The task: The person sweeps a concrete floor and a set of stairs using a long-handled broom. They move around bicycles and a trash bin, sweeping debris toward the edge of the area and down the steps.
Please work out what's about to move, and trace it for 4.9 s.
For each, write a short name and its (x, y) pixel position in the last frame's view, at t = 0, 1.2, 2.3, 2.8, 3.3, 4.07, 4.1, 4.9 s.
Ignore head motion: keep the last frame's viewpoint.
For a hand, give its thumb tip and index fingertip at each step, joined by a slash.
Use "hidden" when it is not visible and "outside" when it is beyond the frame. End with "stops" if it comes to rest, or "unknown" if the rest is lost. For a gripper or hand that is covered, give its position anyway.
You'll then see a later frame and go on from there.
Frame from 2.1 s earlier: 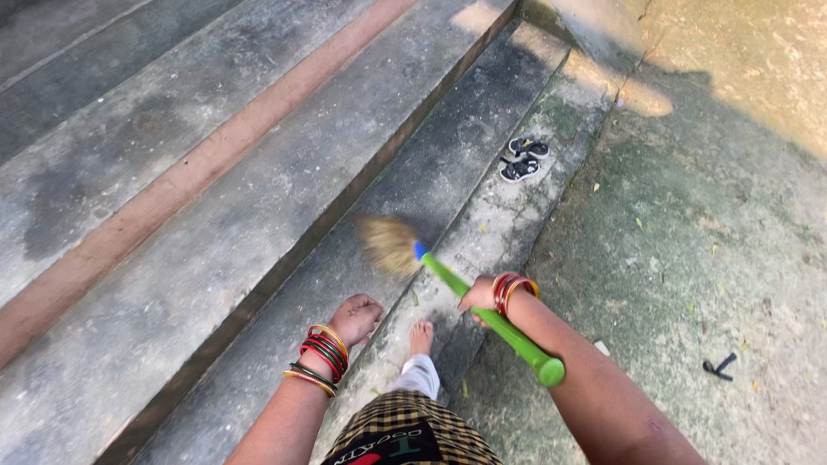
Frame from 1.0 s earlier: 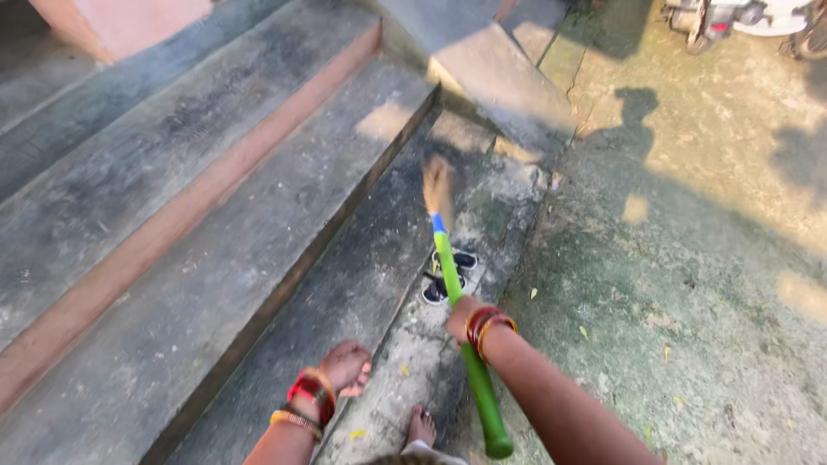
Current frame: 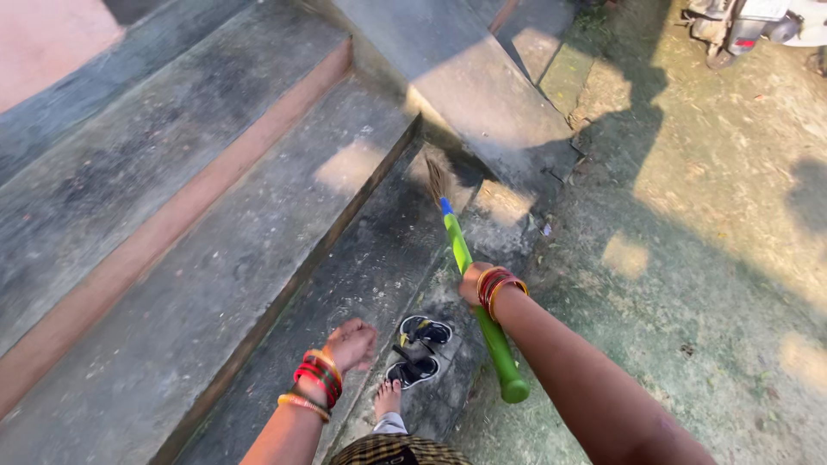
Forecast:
grass broom with green handle: (456, 240) (479, 171) (560, 93) (629, 98) (589, 45) (625, 43) (629, 42) outside
left hand: (374, 331)/(376, 332) (462, 237)/(461, 243) (540, 147)/(537, 156) (550, 94)/(547, 103) (574, 44)/(571, 53) (619, 6)/(614, 14) (618, 3)/(613, 12) outside
right hand: (456, 294)/(464, 295) (492, 195)/(492, 205) (576, 136)/(578, 146) (620, 110)/(619, 119) (605, 69)/(608, 80) (638, 55)/(640, 66) (639, 54)/(640, 65) outside

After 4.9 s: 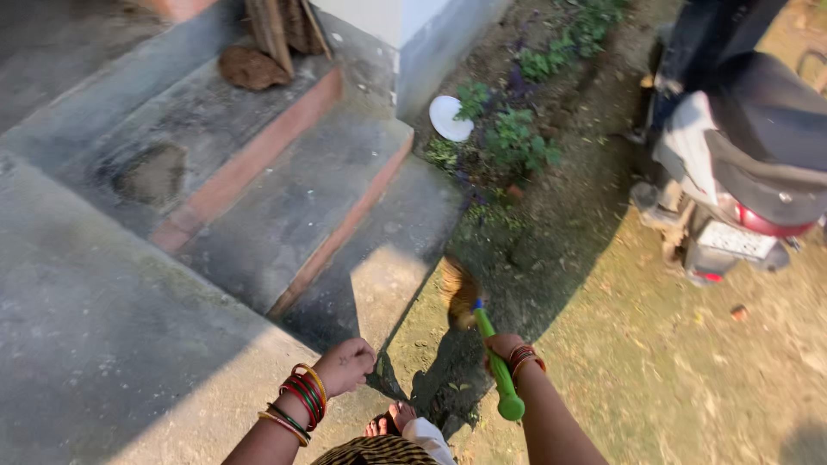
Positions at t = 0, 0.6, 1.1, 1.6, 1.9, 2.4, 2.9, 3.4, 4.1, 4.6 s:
grass broom with green handle: (485, 327) (206, 131) outside outside outside hidden hidden hidden hidden hidden
left hand: (374, 355)/(372, 361) (283, 341)/(289, 343) outside outside outside outside unknown
right hand: (486, 336)/(486, 343) (306, 228)/(311, 217) (255, 443)/(239, 432) outside outside outside outside outside unknown

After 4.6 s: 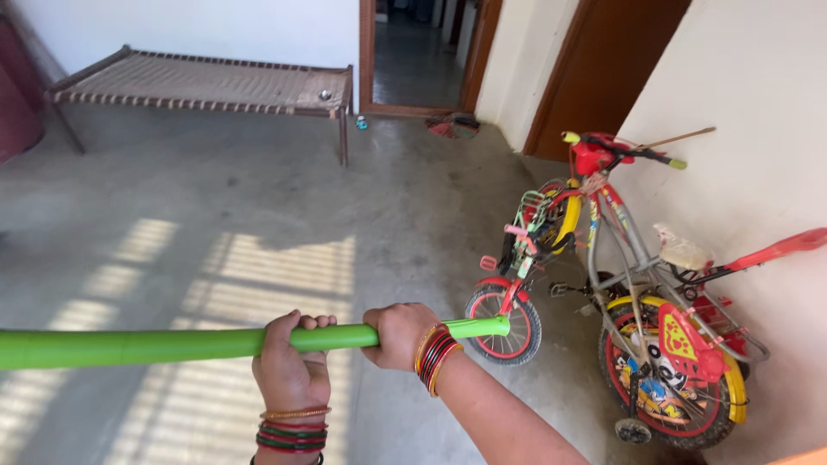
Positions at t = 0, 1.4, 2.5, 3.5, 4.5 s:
grass broom with green handle: (78, 349) (358, 58) (478, 27) (570, 28) (705, 30)
left hand: (291, 314)/(294, 318) (405, 75)/(407, 78) (513, 43)/(515, 44) (602, 36)/(604, 36) (720, 26)/(723, 24)
right hand: (366, 346)/(377, 338) (435, 99)/(440, 94) (529, 59)/(534, 54) (617, 46)/(621, 41) (731, 31)/(743, 20)

